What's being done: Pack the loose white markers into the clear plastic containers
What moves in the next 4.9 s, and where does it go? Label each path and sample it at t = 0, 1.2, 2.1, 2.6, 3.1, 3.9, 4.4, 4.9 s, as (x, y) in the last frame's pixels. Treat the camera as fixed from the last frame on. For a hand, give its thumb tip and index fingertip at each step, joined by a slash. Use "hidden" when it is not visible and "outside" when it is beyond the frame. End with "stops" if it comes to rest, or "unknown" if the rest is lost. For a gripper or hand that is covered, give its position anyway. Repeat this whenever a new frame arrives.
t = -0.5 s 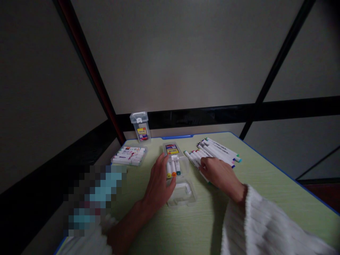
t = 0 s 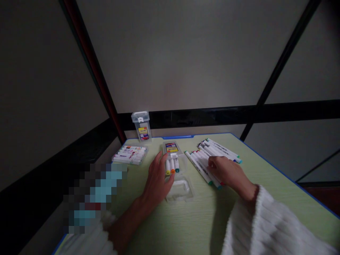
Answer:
white marker with light blue cap: (205, 170) (201, 171) (196, 156) (188, 153) (180, 164) (187, 180) (188, 182) (196, 177)
left hand: (170, 172)/(169, 155) (170, 173)/(169, 154) (173, 171)/(169, 153) (172, 171)/(168, 153) (170, 171)/(161, 152) (181, 187)/(179, 179) (182, 188)/(182, 179) (183, 189)/(182, 181)
right hand: (212, 167)/(212, 169) (204, 175)/(199, 166) (202, 163)/(197, 156) (196, 162)/(191, 156) (192, 173)/(183, 166) (203, 167)/(200, 171) (203, 164)/(203, 173) (204, 154)/(206, 161)

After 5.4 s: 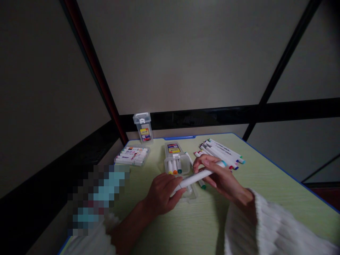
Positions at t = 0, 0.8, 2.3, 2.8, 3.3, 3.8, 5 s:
white marker with light blue cap: (199, 176) (205, 178) (209, 174) (209, 179) (208, 179) (203, 180) (200, 175)
left hand: (184, 189)/(184, 182) (185, 189)/(186, 183) (185, 189)/(184, 193) (185, 190)/(185, 194) (188, 194)/(186, 197) stops
right hand: (202, 160)/(197, 169) (194, 173)/(190, 188) (196, 164)/(196, 179) (194, 169)/(196, 183) (193, 170)/(198, 184) (188, 174)/(194, 187) (188, 172)/(189, 176)

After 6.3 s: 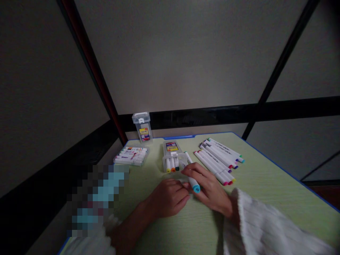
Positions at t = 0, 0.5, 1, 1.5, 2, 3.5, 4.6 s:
white marker with light blue cap: (190, 178) (188, 178) (185, 176) stops

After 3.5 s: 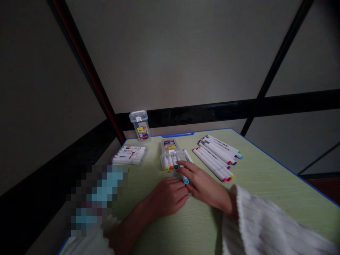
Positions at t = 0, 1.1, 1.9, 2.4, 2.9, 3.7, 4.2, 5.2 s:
right hand: (188, 181)/(175, 174) (189, 181)/(175, 174) (189, 181)/(175, 174) (189, 181)/(175, 171) (189, 179)/(175, 167) (189, 180)/(175, 171) (189, 181)/(175, 171) (190, 181)/(176, 168)

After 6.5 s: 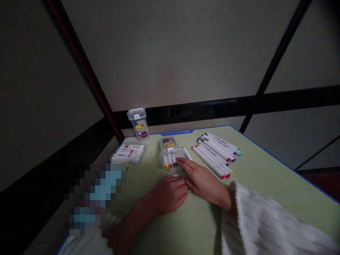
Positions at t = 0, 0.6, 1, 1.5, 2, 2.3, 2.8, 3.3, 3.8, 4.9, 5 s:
right hand: (187, 177)/(175, 163) (190, 175)/(175, 168) (189, 175)/(176, 169) (188, 174)/(177, 168) (186, 176)/(175, 169) (186, 176)/(175, 169) (187, 177)/(175, 171) (187, 177)/(176, 171) (188, 177)/(175, 169) (187, 171)/(178, 167) (188, 170)/(179, 167)

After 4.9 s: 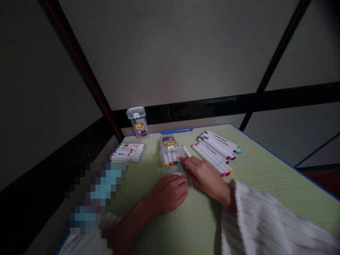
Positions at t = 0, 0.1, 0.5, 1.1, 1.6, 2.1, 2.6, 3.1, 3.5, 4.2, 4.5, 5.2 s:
white marker with pink-red cap: (207, 159) (207, 159) (207, 159) (207, 159) (207, 159) (207, 159) (207, 159) (207, 159) (207, 159) (202, 160) (203, 160) (180, 163)
left hand: (187, 194)/(186, 192) (187, 194)/(186, 192) (188, 194)/(186, 191) (187, 194)/(186, 192) (187, 195)/(186, 191) (186, 194)/(185, 192) (186, 195)/(184, 194) (186, 194)/(185, 193) (186, 194)/(184, 194) (188, 193)/(184, 194) (189, 197)/(184, 191) (160, 165)/(156, 153)
right hand: (187, 169)/(178, 166) (188, 169)/(178, 166) (189, 167)/(179, 162) (189, 168)/(178, 159) (189, 169)/(177, 157) (192, 167)/(182, 159) (204, 167)/(200, 169) (206, 163)/(204, 164) (212, 161)/(207, 160) (206, 164)/(202, 160) (207, 164)/(202, 161) (197, 176)/(185, 164)

